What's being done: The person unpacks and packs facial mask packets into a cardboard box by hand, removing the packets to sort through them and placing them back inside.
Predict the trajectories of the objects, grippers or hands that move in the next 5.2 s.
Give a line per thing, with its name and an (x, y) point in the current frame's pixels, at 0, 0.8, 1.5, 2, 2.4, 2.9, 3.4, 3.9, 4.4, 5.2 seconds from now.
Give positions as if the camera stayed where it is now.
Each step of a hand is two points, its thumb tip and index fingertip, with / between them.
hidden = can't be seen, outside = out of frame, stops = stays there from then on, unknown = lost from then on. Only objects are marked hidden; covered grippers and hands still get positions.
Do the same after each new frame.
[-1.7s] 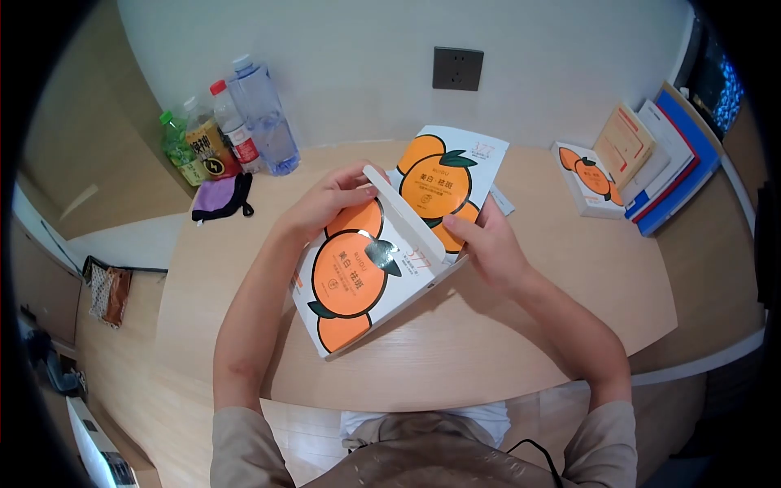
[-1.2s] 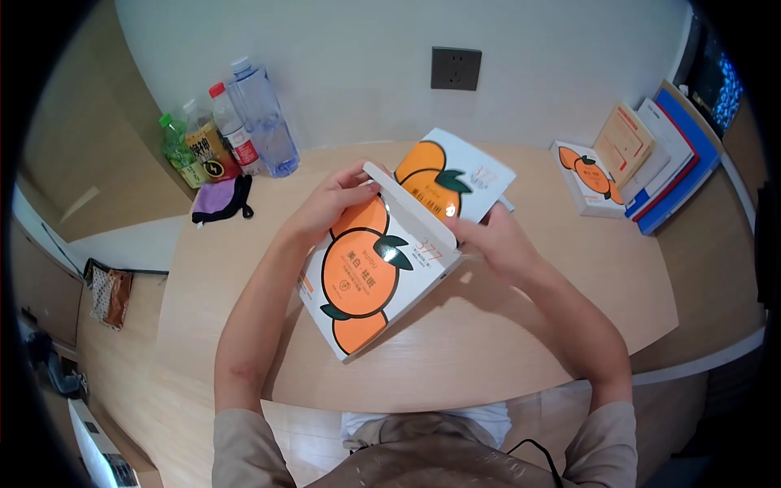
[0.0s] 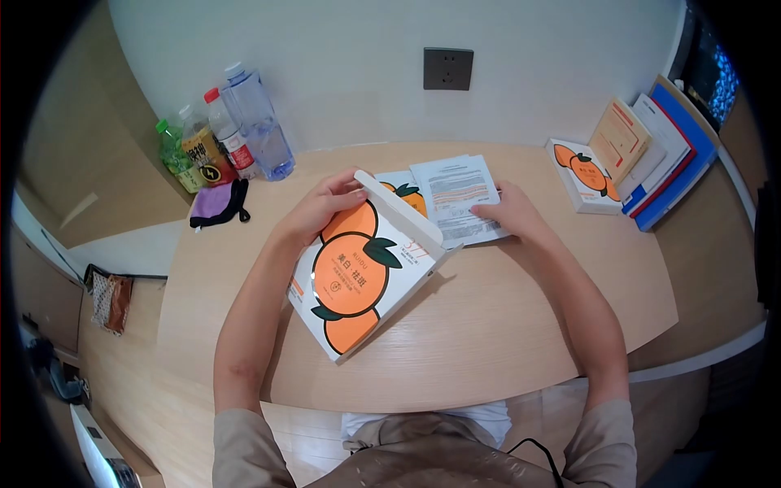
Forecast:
orange-print facial mask packet: (458, 199) (457, 215) (474, 161) (439, 199) (445, 189) (430, 201) (416, 205) hidden hidden hidden
orange-print facial mask packet: (464, 187) (464, 187) (464, 187) (464, 187) (464, 187) (464, 187) (464, 187) (464, 187) (460, 200) (482, 220)
right hand: (473, 209)/(478, 188) (459, 222)/(471, 178) (498, 161)/(494, 150) (449, 211)/(441, 209) (434, 216)/(430, 213) (436, 229)/(429, 201) (435, 237)/(421, 201) (433, 234)/(413, 229) (443, 212)/(442, 177) (487, 208)/(500, 185)

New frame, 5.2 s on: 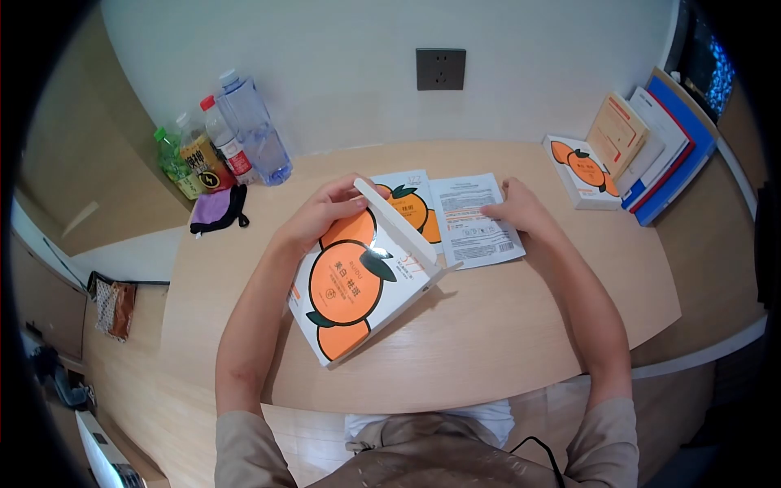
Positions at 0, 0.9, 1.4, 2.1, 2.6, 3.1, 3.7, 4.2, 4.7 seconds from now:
white cardboard mask box with orange print: (355, 276) (356, 277) (356, 276) (355, 274) (355, 273) (356, 276) (352, 276) (337, 257) (347, 274)
orange-print facial mask packet: (477, 220) (467, 216) (473, 149) (421, 203) (392, 204) hidden hidden hidden hidden
orange-print facial mask packet: (411, 205) (411, 205) (411, 205) (411, 205) (411, 205) (411, 205) (401, 207) (425, 223) (444, 232)
left hand: (366, 204)/(376, 199) (368, 205)/(377, 199) (367, 202)/(382, 194) (365, 205)/(372, 200) (364, 201)/(370, 197) (368, 209)/(376, 203) (363, 208)/(373, 202) (325, 190)/(336, 174) (345, 206)/(356, 199)
right hand: (483, 207)/(496, 184) (452, 261)/(445, 228) (498, 156)/(492, 155) (435, 226)/(424, 204) (428, 231)/(412, 215) (428, 234)/(409, 221) (428, 225)/(418, 184) (435, 231)/(451, 220) (445, 235)/(457, 192)

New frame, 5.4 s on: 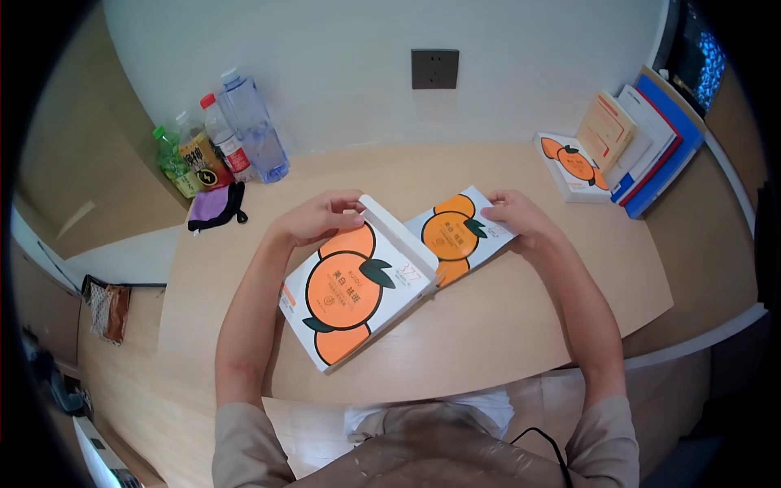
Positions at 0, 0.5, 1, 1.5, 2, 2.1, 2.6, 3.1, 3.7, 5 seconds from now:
white cardboard mask box with orange print: (354, 283) (357, 286) (375, 293) (392, 289) (419, 264) (421, 262) (428, 272) (428, 268) (422, 271) (419, 272)
orange-print facial mask packet: (454, 235) (463, 219) (442, 241) hidden hidden hidden hidden hidden hidden hidden
left hand: (362, 221)/(371, 213) (368, 222)/(378, 216) (396, 233)/(411, 229) (418, 217)/(431, 211) (368, 196)/(365, 172) (356, 215)/(338, 178) (392, 286)/(386, 257) (386, 272)/(372, 252) (347, 279)/(343, 212) (357, 270)/(366, 234)
right hand: (481, 211)/(478, 208) (509, 205)/(502, 188) (447, 254)/(439, 219) (465, 243)/(443, 218) (515, 221)/(485, 180) (478, 233)/(478, 173) (471, 257)/(477, 221) (504, 240)/(520, 199) (504, 237)/(517, 186) (495, 249)/(489, 217)

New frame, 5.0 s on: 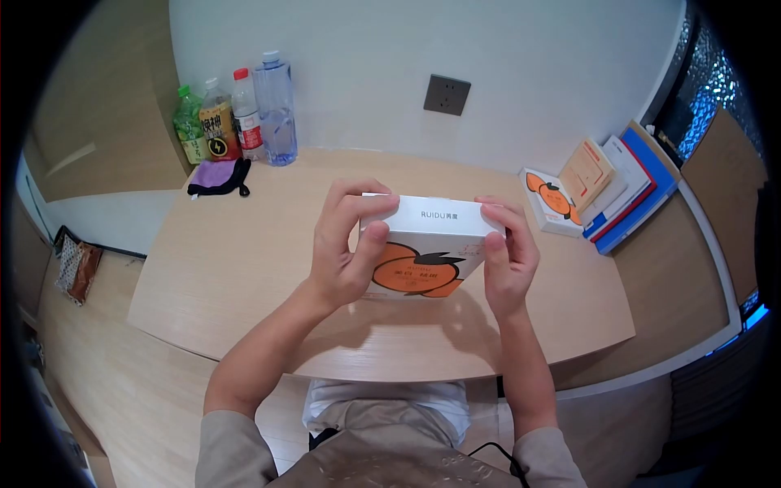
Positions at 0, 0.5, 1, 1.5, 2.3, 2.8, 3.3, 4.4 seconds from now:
white cardboard mask box with orange print: (422, 246) (423, 249) (412, 228) (411, 247) (411, 247) (426, 259) (425, 264) (398, 294)
left hand: (382, 226)/(391, 202) (384, 229)/(394, 203) (378, 202)/(361, 155) (369, 217)/(365, 213) (358, 207)/(351, 201) (393, 193)/(395, 185) (394, 209)/(396, 183) (390, 216)/(392, 195)
right hand: (489, 232)/(485, 208) (486, 238)/(479, 213) (452, 231)/(460, 198) (441, 246)/(443, 230) (471, 216)/(468, 218) (482, 201)/(469, 196) (494, 209)/(489, 190) (438, 233)/(425, 236)

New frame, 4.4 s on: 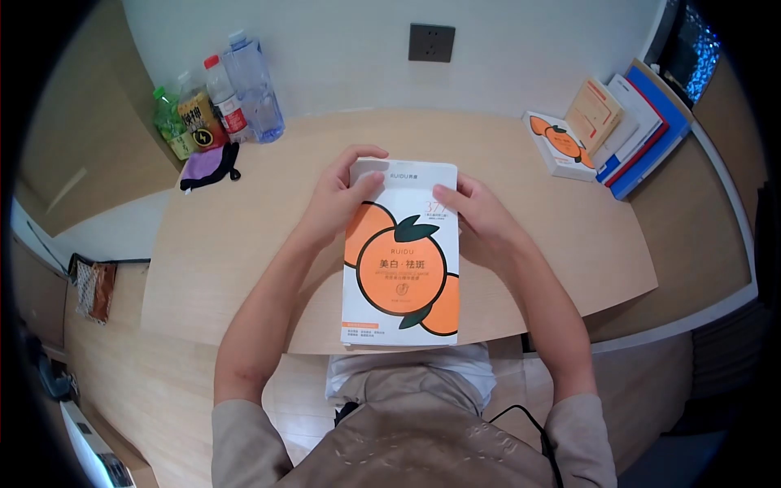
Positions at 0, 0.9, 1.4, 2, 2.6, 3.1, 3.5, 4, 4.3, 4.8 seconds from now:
white cardboard mask box with orange print: (402, 257) (409, 249) (428, 229) (443, 166) (356, 208) (348, 196) (370, 185) (413, 210) (401, 204) (364, 206)
orange-print facial mask packet: hidden hidden hidden hidden (435, 239) (423, 227) (433, 233) (458, 216) (472, 208) (447, 143)
orange-print facial mask packet: hidden hidden hidden hidden (434, 211) (411, 202) (435, 193) (456, 183) (468, 178) hidden
orange-print facial mask packet: hidden hidden hidden hidden (431, 187) (414, 181) (432, 171) (451, 151) (463, 140) (439, 172)
left hand: (381, 173)/(381, 152) (373, 184)/(366, 190) (369, 180)/(363, 191) (368, 187)/(372, 190) (313, 133)/(324, 139) (305, 153)/(302, 144) (316, 156)/(315, 146) (364, 172)/(363, 157) (355, 163)/(357, 149) (326, 147)/(336, 141)
right hand: (436, 186)/(423, 191) (445, 186)/(450, 197) (444, 190)/(442, 197) (473, 186)/(467, 176) (425, 216)/(428, 162) (411, 252)/(411, 191) (453, 175)/(454, 162) (451, 173)/(436, 181) (470, 161)/(458, 163) (483, 158)/(483, 145)

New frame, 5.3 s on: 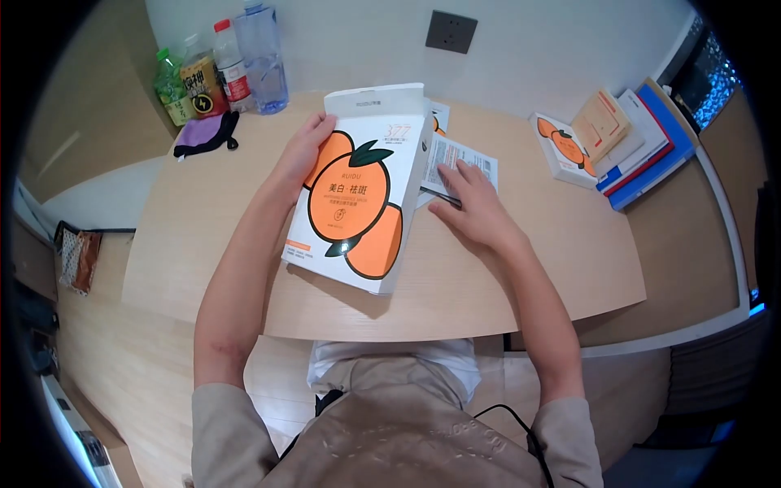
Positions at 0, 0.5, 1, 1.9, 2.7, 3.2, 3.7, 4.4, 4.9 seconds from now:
white cardboard mask box with orange print: (356, 190) (348, 201) (346, 210) (356, 241) (354, 235) (349, 231) (347, 231) stops
orange-print facial mask packet: (459, 168) (448, 167) (453, 174) (479, 155) (435, 158) (435, 158) (437, 174) hidden hidden
orange-print facial mask packet: hidden hidden hidden (386, 125) (386, 125) (386, 125) (386, 125) (428, 156) (480, 102)
left hand: (334, 116)/(343, 117) (332, 141)/(323, 134) (333, 144)/(337, 133) (382, 175)/(379, 159) (380, 164)/(379, 148) (375, 157)/(372, 144) (374, 155)/(370, 142) (371, 158)/(364, 148) (367, 155)/(359, 144)
right hand: (434, 207)/(444, 169) (446, 200)/(453, 170) (431, 211)/(445, 164) (517, 146)/(497, 140) (450, 174)/(435, 166) (450, 173)/(438, 160) (452, 171)/(437, 154) (437, 197)/(441, 163) (504, 146)/(496, 146)

